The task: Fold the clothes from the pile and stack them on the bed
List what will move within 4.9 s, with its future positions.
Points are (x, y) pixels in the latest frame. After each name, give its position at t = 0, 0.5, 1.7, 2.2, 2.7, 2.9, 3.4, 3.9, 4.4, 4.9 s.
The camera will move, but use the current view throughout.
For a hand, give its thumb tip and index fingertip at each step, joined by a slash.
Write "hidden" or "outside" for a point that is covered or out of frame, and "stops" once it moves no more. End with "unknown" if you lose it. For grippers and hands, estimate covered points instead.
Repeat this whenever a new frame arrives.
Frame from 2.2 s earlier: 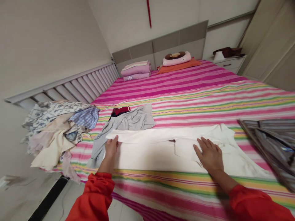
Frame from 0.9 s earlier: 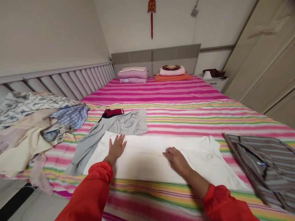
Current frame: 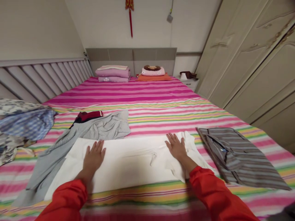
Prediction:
white garment: (134, 163) (131, 163) (132, 161) (133, 164) (112, 165) (112, 163) (112, 163) (112, 164) (114, 163) (108, 154)
left hand: (104, 149)/(105, 141) (114, 146)/(112, 139) (177, 175)/(175, 168) (188, 182)/(167, 151) unknown
right hand: (167, 141)/(167, 134) (169, 141)/(169, 135) (191, 154)/(195, 154) (189, 154)/(187, 149) (133, 162)/(134, 150) (142, 156)/(139, 151) (160, 178)/(159, 161) (162, 175)/(155, 163) (163, 178)/(152, 166) (160, 179)/(152, 168)

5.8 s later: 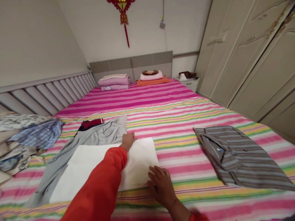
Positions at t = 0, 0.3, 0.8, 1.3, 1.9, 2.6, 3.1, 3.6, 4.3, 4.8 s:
white garment: (102, 161) (108, 166) (107, 168) (105, 169) (110, 167) (114, 167) (116, 167) (138, 169) (126, 182) (127, 181)
left hand: (137, 136)/(135, 137) (157, 148)/(156, 142) (151, 151)/(150, 143) (138, 155)/(138, 146) (140, 157)/(140, 148) (151, 155)/(150, 146) (129, 166)/(128, 156) (160, 194)/(147, 169) (154, 199)/(150, 190) (112, 196)/(114, 195)
right hand: (151, 180)/(148, 175) (152, 180)/(148, 174) (150, 182)/(147, 170) (143, 162)/(141, 153) (146, 143)/(148, 137) (156, 157)/(160, 153) (149, 158)/(153, 162) (175, 160)/(174, 156) (126, 176)/(137, 148) (146, 183)/(150, 167)

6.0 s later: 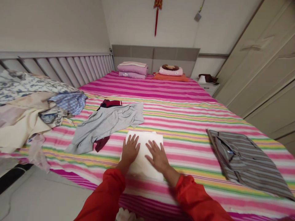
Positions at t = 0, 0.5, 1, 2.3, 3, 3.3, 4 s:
white garment: (143, 153) (142, 158) (144, 155) (164, 162) (159, 156) stops
left hand: (138, 144)/(139, 136) (146, 155)/(147, 147) (130, 159)/(129, 149) unknown
right hand: (147, 154)/(146, 144) (155, 172)/(150, 164) (157, 153)/(161, 147) (175, 159)/(172, 151) (160, 137)/(162, 133) (164, 142)/(167, 136) (168, 173)/(167, 160)

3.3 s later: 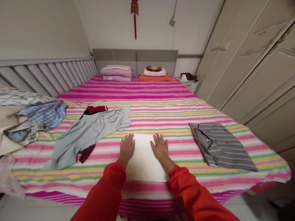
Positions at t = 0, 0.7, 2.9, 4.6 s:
white garment: (144, 156) (145, 156) (226, 137) (223, 143)
left hand: (133, 141)/(133, 135) (129, 160)/(131, 151) (140, 146)/(138, 141) (72, 154)/(70, 152)
right hand: (151, 141)/(154, 136) (158, 171)/(155, 159) (240, 138)/(238, 135) (162, 156)/(162, 149)

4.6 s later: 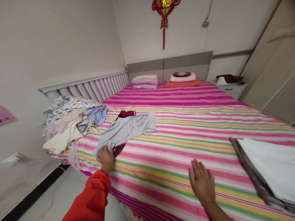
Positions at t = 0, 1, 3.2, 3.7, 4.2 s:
light grey knit top: (124, 130) (162, 163) (165, 182) (168, 168) (170, 158)
left hand: (111, 147)/(109, 145) (169, 194)/(167, 194) unknown
right hand: (190, 170)/(190, 161) (195, 194)/(190, 192) outside unknown

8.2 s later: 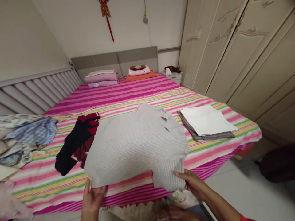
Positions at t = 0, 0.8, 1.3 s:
light grey knit top: (136, 144) (133, 129) (136, 129)
left hand: (93, 178)/(95, 172) (88, 142)/(89, 142) (137, 146)/(137, 139)

